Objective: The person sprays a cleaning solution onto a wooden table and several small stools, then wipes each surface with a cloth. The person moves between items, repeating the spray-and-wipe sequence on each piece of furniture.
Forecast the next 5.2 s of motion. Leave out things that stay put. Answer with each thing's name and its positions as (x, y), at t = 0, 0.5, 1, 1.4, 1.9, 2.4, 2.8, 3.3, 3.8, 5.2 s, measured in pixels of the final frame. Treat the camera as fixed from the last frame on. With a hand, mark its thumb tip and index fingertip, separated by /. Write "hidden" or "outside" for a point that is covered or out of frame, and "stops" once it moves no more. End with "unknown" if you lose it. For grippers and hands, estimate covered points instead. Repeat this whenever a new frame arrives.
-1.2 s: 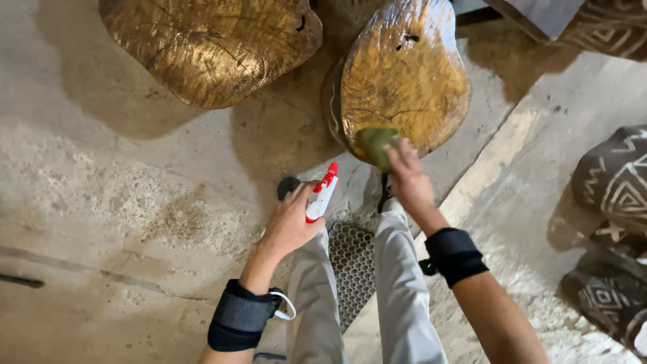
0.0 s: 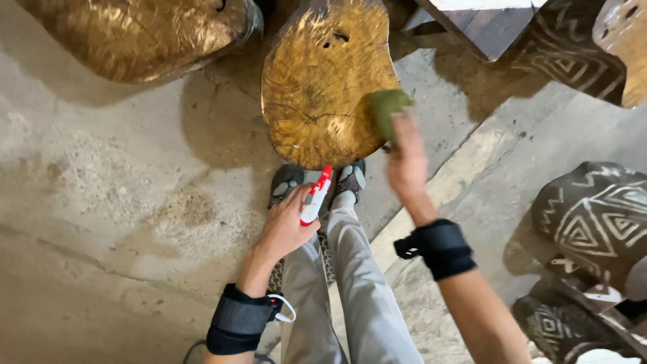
white spray bottle with red nozzle: (315, 198) (308, 180) (329, 151) (344, 107) (315, 124) (265, 131) (256, 158) (310, 158) (319, 171) (322, 134)
olive green cloth: (389, 112) (372, 126) (372, 109) (363, 14) (371, 7) (342, 77) (269, 114) (356, 33) (386, 96) (356, 1)
left hand: (316, 219)/(315, 185) (304, 201)/(304, 169) (328, 177)/(323, 138) (349, 130)/(341, 92) (327, 142)/(310, 109) (275, 155)/(258, 116) (268, 180)/(248, 144) (324, 178)/(297, 144) (334, 186)/(309, 161) (339, 154)/(311, 126)
right hand: (400, 148)/(393, 114) (391, 156)/(377, 124) (396, 135)/(378, 109) (385, 54)/(373, 11) (377, 36)/outside (370, 99)/(345, 74) (289, 139)/(259, 117) (375, 62)/(351, 26) (413, 104)/(386, 93) (372, 27)/outside

